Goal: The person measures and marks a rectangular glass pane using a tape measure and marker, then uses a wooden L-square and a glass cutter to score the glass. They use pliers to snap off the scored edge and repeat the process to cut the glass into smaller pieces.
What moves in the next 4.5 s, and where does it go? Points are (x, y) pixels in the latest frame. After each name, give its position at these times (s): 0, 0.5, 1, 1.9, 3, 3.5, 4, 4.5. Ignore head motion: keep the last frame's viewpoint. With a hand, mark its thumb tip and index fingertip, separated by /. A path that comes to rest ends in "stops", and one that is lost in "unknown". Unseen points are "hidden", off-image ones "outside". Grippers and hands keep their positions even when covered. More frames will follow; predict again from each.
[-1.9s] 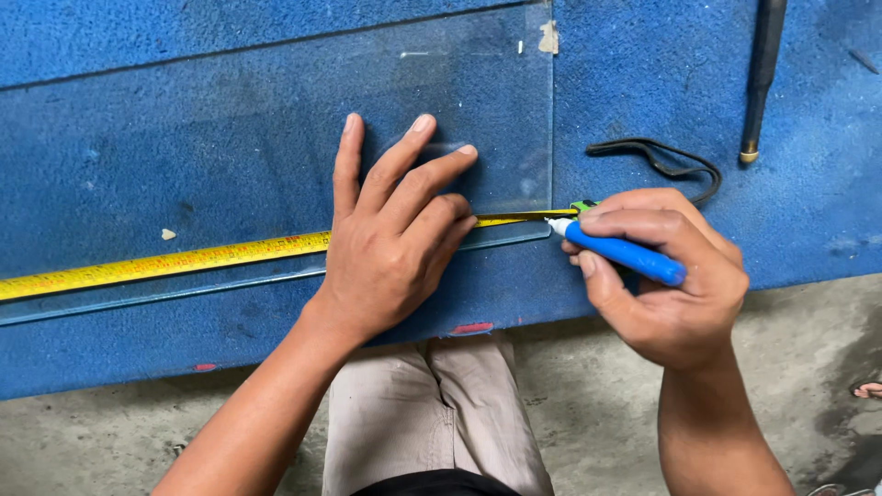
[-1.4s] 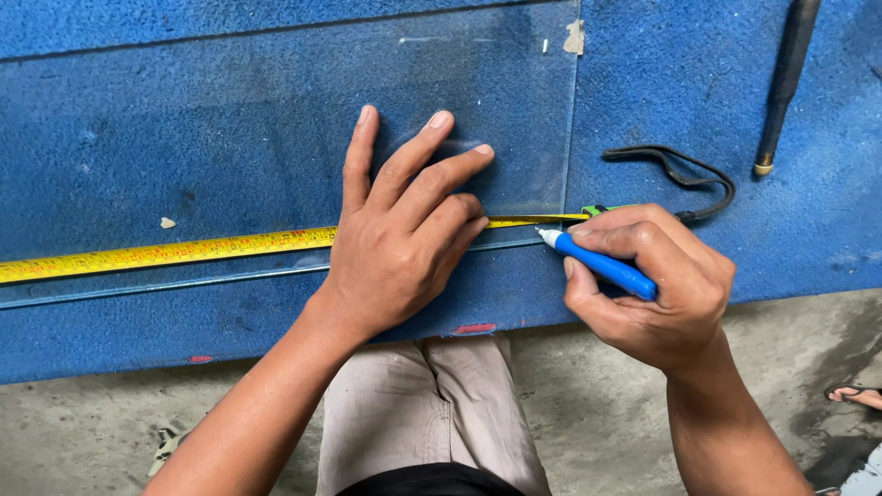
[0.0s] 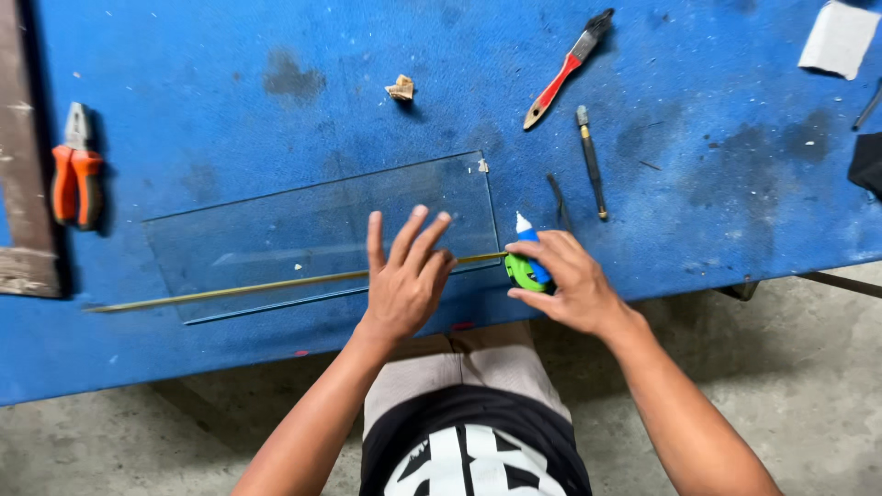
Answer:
green tape measure: (525, 270) (735, 147) (719, 150) stops
blue marker with white tip: (532, 248) (768, 135) (745, 104) (745, 104) (745, 104) (745, 104) hidden hidden
wooden L-square: (28, 207) (27, 177) (42, 161) (342, 260) (341, 262) (324, 247) (340, 232) (352, 228)
red-handled paintbrush: (568, 69) (568, 69) (549, 77) outside hidden hidden hidden hidden
left hand: (456, 256)/(446, 246) (57, 272)/outside outside (350, 389)/(344, 329) (230, 471)/(245, 370) (217, 401)/(216, 343) (234, 361)/(216, 299) (238, 366)/(234, 306)
right hand: (515, 285)/(515, 242) (701, 141)/(757, 117) (539, 88)/(542, 86) (399, 323)/(407, 318) (413, 315)/(413, 302) (373, 314)/(386, 293) (386, 310)/(403, 304) (390, 317)/(402, 308)

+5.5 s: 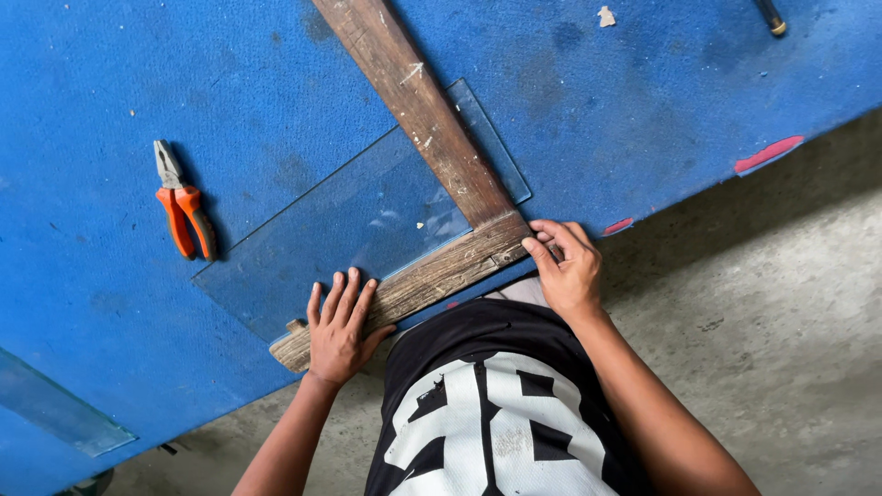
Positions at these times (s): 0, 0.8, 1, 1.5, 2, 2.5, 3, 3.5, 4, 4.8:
wooden L-square: (455, 163) (449, 168) (450, 170) (457, 174) (444, 175) (436, 176) (430, 170) (413, 146) (412, 135) (409, 138)
red-handled paintbrush: hidden (553, 111) (494, 110) (658, 98) hidden hidden hidden hidden hidden hidden
black glass cutter with brass end: (766, 10) (766, 10) (766, 10) (766, 10) (641, 121) (577, 223) (544, 248) (497, 177) (476, 126) (480, 130)
left hand: (395, 325)/(375, 281) (394, 328)/(372, 284) (394, 329)/(370, 287) (393, 332)/(372, 287) (435, 239)/(396, 209) (430, 238)/(394, 207) (429, 236)/(393, 205) stops
right hand: (525, 239)/(532, 225) (588, 105)/(548, 100) (510, 119)/(494, 110) (677, 128)/(665, 116) (658, 120)/(647, 68) (609, 196)/(546, 196) (512, 247)/(510, 216) (469, 154)/(460, 140) (443, 97)/(430, 86) (440, 103)/(429, 90)

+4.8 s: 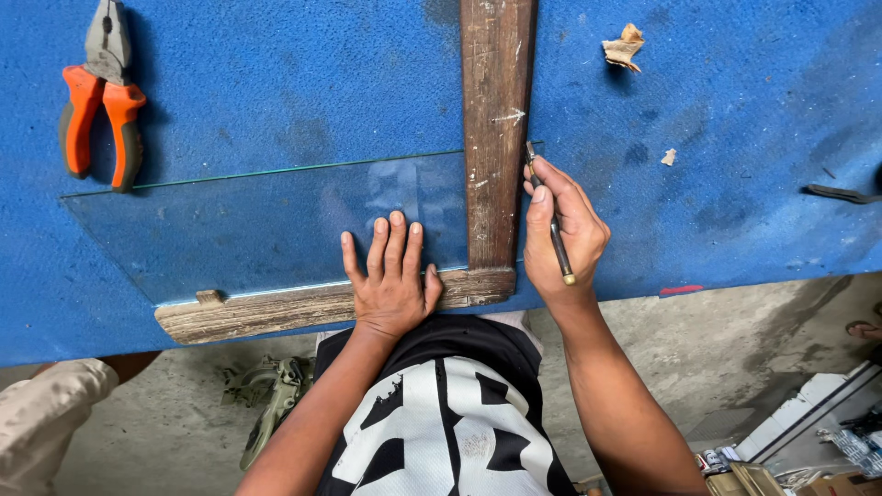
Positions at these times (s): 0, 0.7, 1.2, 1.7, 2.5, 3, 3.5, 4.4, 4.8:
rectangular glass pane: (324, 227) (324, 227) (324, 227) (324, 227) (324, 227) (325, 235) (320, 268) (363, 273) (363, 273)
wooden L-square: (492, 197) (493, 217) (496, 215) (493, 324) outside outside stops
black glass cutter with brass end: (551, 216) (537, 314) (686, 232) (680, 210) stops
small folded cardboard piece: (623, 48) (623, 48) (623, 48) (623, 48) (623, 48) (623, 48) (623, 48) (619, 50) (529, 338)
left hand: (430, 266)/(421, 224) (431, 270)/(419, 228) (407, 327)/(416, 282) (374, 440)/(380, 403) (117, 12)/outside (458, 216)/(388, 185) (433, 283)/(391, 255) (463, 337)/(463, 314) (528, 342)/(501, 317)
right hand: (547, 189)/(537, 166) (531, 289)/(521, 274) (685, 256)/(708, 240) (493, 353)/(485, 327) (662, 199)/(677, 168) outside (807, 179)/(809, 159) (589, 68)/(631, 27) (537, 350)/(528, 343)

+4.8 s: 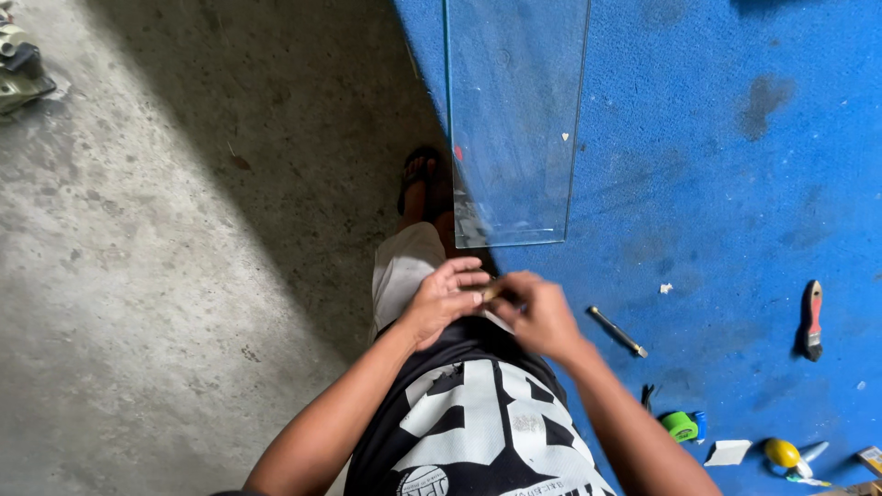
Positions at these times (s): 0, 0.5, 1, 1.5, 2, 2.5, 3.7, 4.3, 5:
rectangular glass pane: (514, 96) (514, 96) (514, 96) (514, 96) (514, 96) (514, 96) (511, 56) (507, 48) (546, 86)
orange-handled pliers: hidden hidden hidden (499, 320) (469, 293) (463, 282) (470, 304) outside hidden
small folded cardboard piece: (489, 292) (457, 268) (452, 255) (451, 243) (455, 241) (452, 242) (456, 268) (674, 479) hidden
narrow glass strip: hidden hidden hidden hidden hidden hidden (543, 281) outside outside
left hand: (480, 295)/(472, 262) (461, 278)/(455, 269) (458, 265)/(450, 257) (454, 244)/(442, 229) (455, 238)/(447, 225) (453, 233)/(447, 224) (450, 165)/(457, 198) (457, 183)/(447, 187) (505, 212)/(511, 176)
right hand: (499, 301)/(498, 291) outside unknown

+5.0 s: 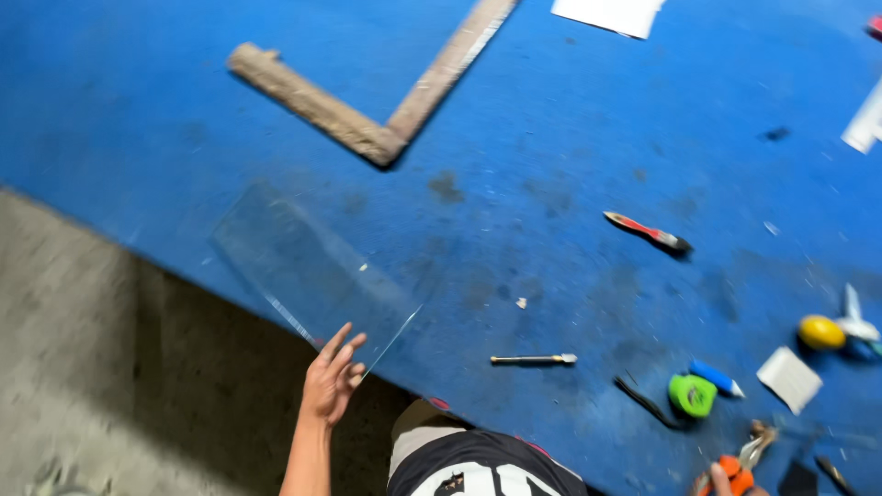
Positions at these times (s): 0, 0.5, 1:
rectangular glass pane: (317, 276) (307, 320) (212, 284)
left hand: (349, 348)/(349, 326) (330, 395)/(342, 362) (210, 372)/(225, 335)

